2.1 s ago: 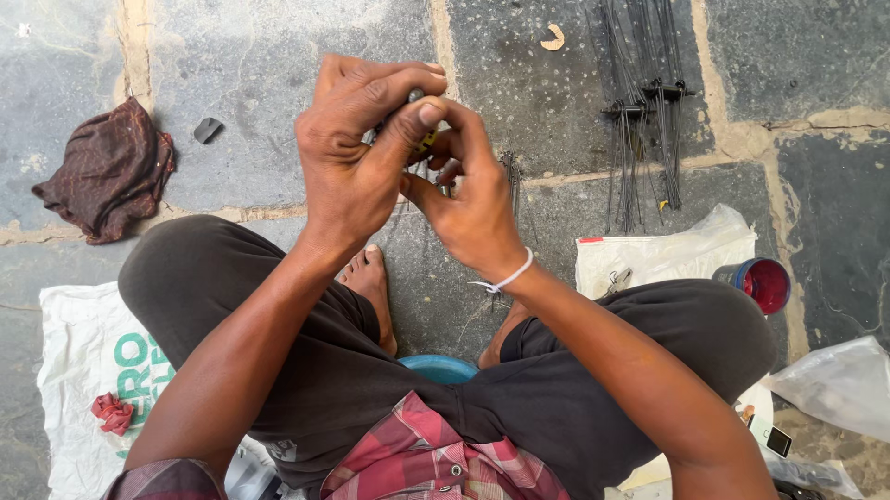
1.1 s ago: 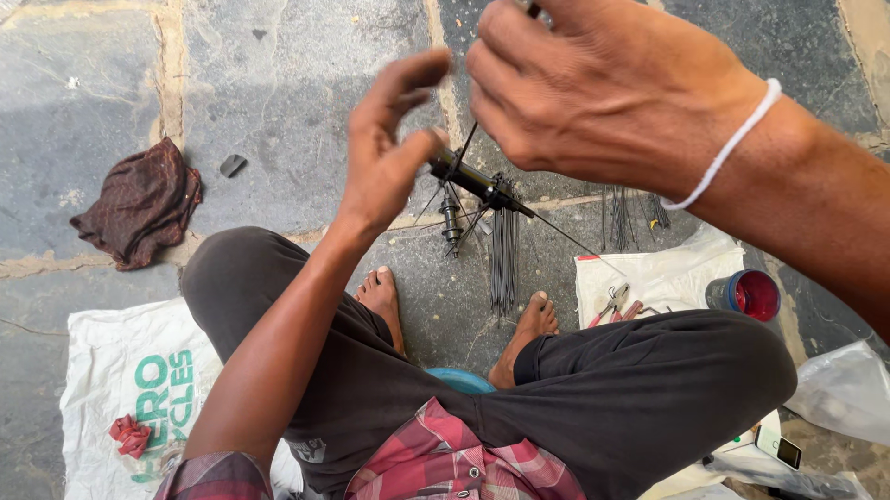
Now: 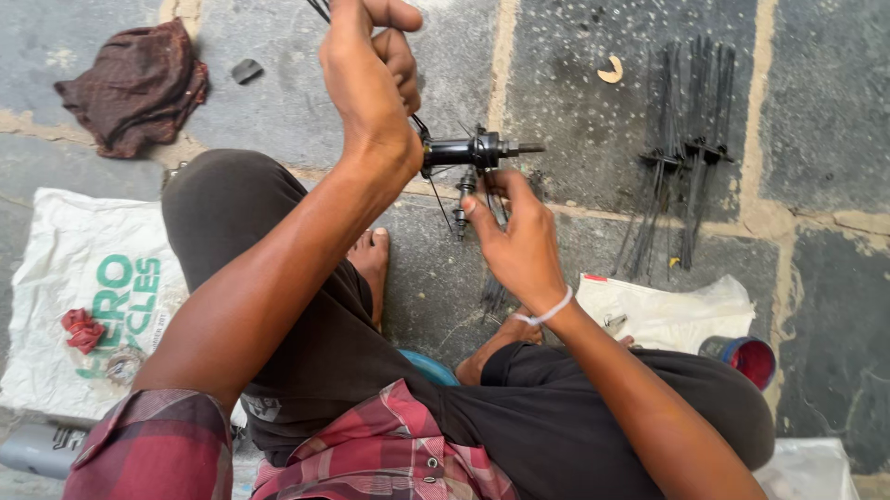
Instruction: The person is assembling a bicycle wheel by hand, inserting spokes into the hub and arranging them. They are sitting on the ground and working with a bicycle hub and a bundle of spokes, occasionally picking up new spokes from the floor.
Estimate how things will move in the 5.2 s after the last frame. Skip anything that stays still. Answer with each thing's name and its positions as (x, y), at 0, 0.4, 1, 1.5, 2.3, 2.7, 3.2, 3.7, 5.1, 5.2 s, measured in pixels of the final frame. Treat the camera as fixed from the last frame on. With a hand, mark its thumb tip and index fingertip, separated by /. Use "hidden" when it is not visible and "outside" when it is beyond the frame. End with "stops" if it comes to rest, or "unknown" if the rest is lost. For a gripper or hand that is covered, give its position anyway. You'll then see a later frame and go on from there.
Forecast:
black bicycle hub with spokes: (456, 150) (440, 142) (474, 218) (467, 193) (472, 234) (478, 231) (463, 138) (464, 121) (422, 181) (425, 180)
small bunch of black spokes: hidden hidden hidden hidden hidden hidden hidden hidden (584, 269) (591, 289)
left hand: outside/(407, 34) outside/(399, 26) (516, 107)/(524, 159) (392, 41)/(415, 128) (523, 127)/(509, 158) (520, 138)/(494, 187) (422, 41)/(431, 122) (411, 32)/(423, 112) (330, 30)/(394, 101) (329, 30)/(396, 103)
right hand: (466, 196)/(489, 184) (482, 218)/(486, 232) (627, 137)/(588, 80) (515, 222)/(510, 210) (571, 156)/(572, 133) (626, 126)/(630, 125) (538, 205)/(547, 194) (541, 213)/(553, 218) (641, 383)/(695, 342) (659, 396)/(680, 355)

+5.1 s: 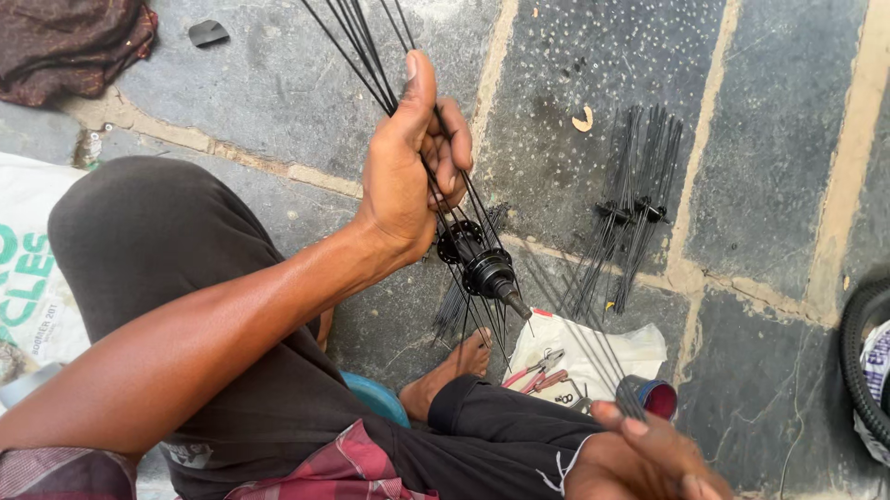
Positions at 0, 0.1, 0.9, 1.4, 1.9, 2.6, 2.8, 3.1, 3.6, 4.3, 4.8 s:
black bicycle hub with spokes: (476, 258) (479, 258) (480, 258) (480, 255) (481, 257) (486, 257) (493, 260) (497, 264) (499, 265) (497, 265) (495, 242)
small bunch of black spokes: (598, 354) (591, 365) (580, 365) (615, 375) (590, 385) (674, 394) (694, 409) (725, 417) (705, 381) hidden hidden
left hand: (409, 66)/(456, 158) (408, 66)/(457, 159) (405, 71)/(458, 161) (400, 67)/(447, 159) (400, 72)/(448, 158) (387, 57)/(434, 147) (393, 60)/(438, 153) (406, 63)/(443, 157) (416, 65)/(450, 160) (418, 66)/(449, 160) (466, 96)/(470, 175)
right hand: (648, 484)/(702, 454) (647, 484)/(672, 450) (597, 382)/(597, 348) (644, 442)/(648, 405) (618, 451)/(608, 410) (791, 465)/(768, 395) (776, 451)/(744, 396) (770, 432)/(731, 377) (658, 349)/(642, 318) (603, 328)/(647, 277) (554, 230)/(553, 234)

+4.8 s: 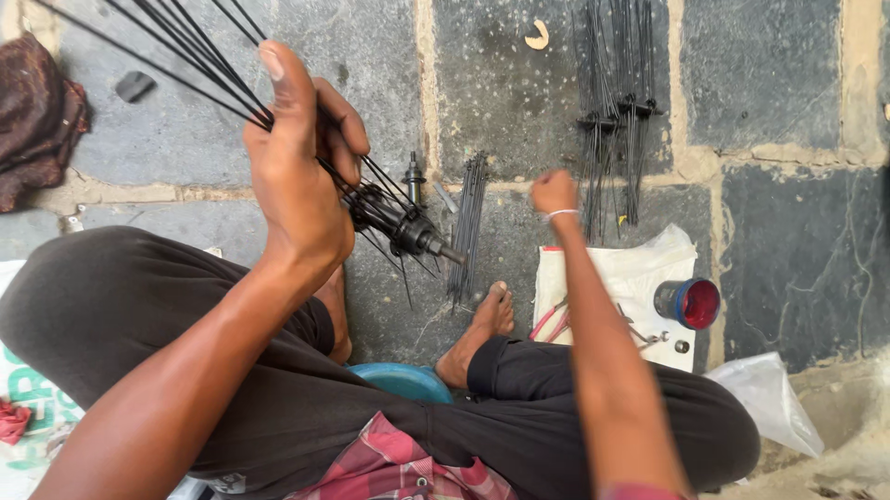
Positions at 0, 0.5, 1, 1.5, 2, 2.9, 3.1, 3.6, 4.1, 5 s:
black bicycle hub with spokes: (389, 219) (363, 194) (350, 223) (377, 213) (383, 213) (384, 215) (382, 216) (385, 215) (384, 214) (381, 229)
small bunch of black spokes: hidden hidden (546, 186) (665, 263) (591, 246) (625, 283) (624, 279) (633, 290) (621, 298) (560, 241)
left hand: (269, 72)/(350, 154) (243, 48)/(336, 133) (202, 55)/(317, 130) (157, 49)/(286, 117) (168, 60)/(283, 115) (175, 61)/(284, 117) (179, 66)/(286, 118) (178, 63)/(285, 115) (177, 65)/(284, 118) (184, 68)/(304, 126)
right hand: (535, 174)/(536, 179) (482, 211)/(488, 213) (563, 152)/(554, 152) (761, 228)/(752, 207) (575, 224)/(618, 203) (698, 292)/(737, 262) (691, 299)/(735, 269) (694, 317)/(743, 276) (679, 322)/(702, 284) (525, 246)/(539, 223)

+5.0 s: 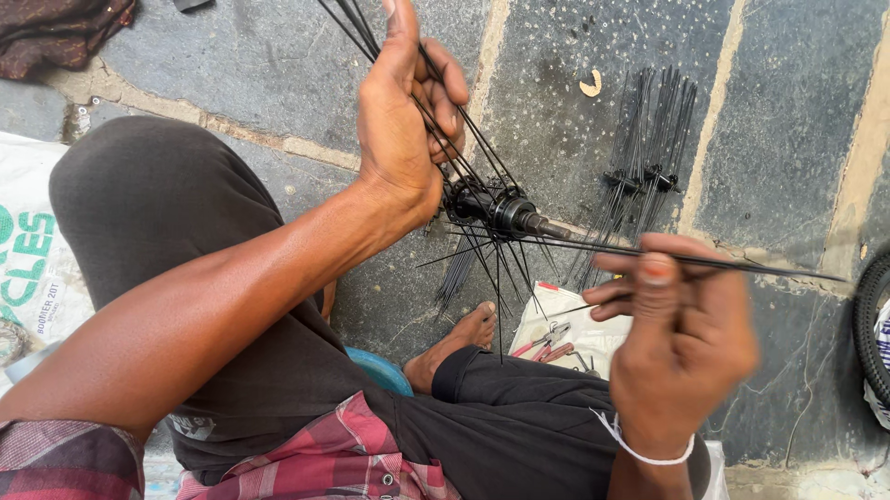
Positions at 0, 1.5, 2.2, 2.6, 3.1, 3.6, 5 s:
black bicycle hub with spokes: (489, 208) (488, 213) (452, 178) (437, 200) (449, 221) (457, 216) (446, 247)
single black spoke: hidden hidden hidden (663, 163) (700, 255) (683, 314) hidden
left hand: (382, 5)/(450, 95) (404, 3)/(461, 101) outside/(457, 97) outside/(465, 118) outside/(458, 113) outside/(452, 105) (459, 70)/(485, 182)
right hand: (648, 255)/(648, 240) (664, 165)/(674, 162) (506, 228)/(516, 225) (697, 158)/(704, 151) (801, 272)/(797, 251) (734, 327)/(733, 328) (509, 245)/(509, 236)

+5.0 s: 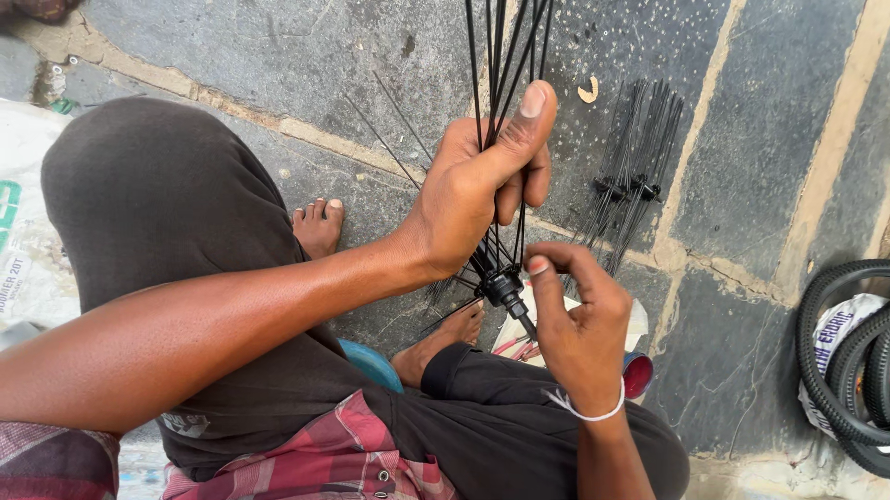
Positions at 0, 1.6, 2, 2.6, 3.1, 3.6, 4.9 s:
black bicycle hub with spokes: (491, 272) (530, 219) (571, 218) (538, 214) (537, 210) (538, 213) (531, 209)
small bunch of black spokes: hidden (543, 238) (569, 262) (688, 373) (670, 338) (674, 331) (653, 316)
left hand: (534, 99)/(528, 205) (524, 22)/(521, 113) (417, 36)/(489, 113) (395, 57)/(467, 121) (403, 66)/(474, 119) (403, 63)/(475, 118) (393, 52)/(461, 110)
right hand: (531, 262)/(531, 251) (590, 198)/(596, 203) outside (678, 340)/(710, 356) (650, 302)/(683, 315) (647, 292)/(683, 305) (601, 275)/(627, 279)

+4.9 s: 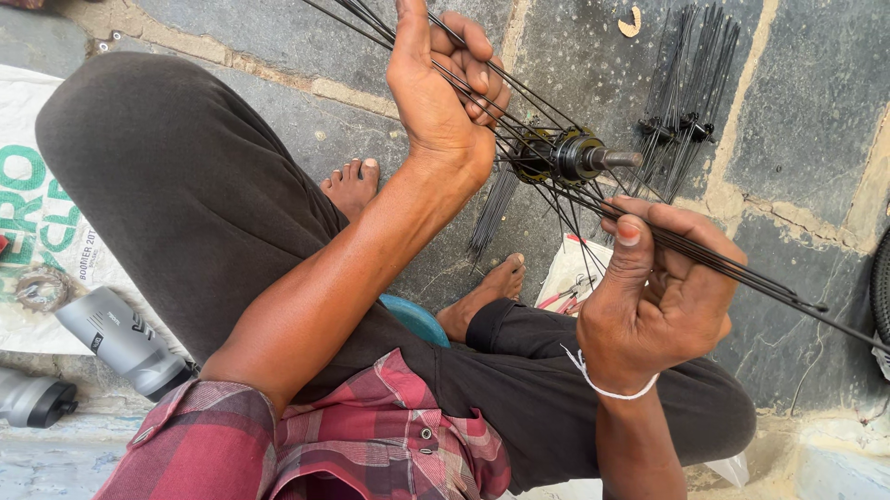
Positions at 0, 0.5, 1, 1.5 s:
black bicycle hub with spokes: (556, 156) (556, 156) (581, 101) (472, 38)
left hand: outside/(474, 53) (394, 1)/(469, 53) outside outside
right hand: (634, 213)/(664, 215) (602, 219)/(658, 177) (865, 106)/(872, 94) (489, 178)/(498, 191)

